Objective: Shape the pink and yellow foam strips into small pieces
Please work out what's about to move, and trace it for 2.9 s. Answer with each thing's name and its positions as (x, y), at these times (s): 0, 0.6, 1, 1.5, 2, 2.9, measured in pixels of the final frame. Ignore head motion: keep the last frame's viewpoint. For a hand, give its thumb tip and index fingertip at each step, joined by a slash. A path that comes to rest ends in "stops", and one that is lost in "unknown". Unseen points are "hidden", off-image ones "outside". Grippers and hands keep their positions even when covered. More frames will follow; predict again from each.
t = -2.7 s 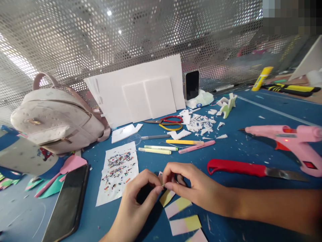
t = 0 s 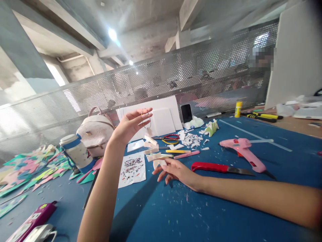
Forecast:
pink and yellow foam strip chain: (154, 152) (160, 158) (166, 145) (173, 131) (173, 132) (152, 143)
left hand: (148, 116)/(149, 114) (150, 137)/(152, 132) (166, 154)/(174, 140) (166, 148)/(172, 140) (174, 146)/(176, 141) (155, 127)/(157, 123)
right hand: (161, 165)/(155, 162) (162, 161)/(158, 162) (169, 136)/(163, 138) (180, 119)/(172, 122) (181, 121)/(173, 125) (179, 131)/(178, 130)

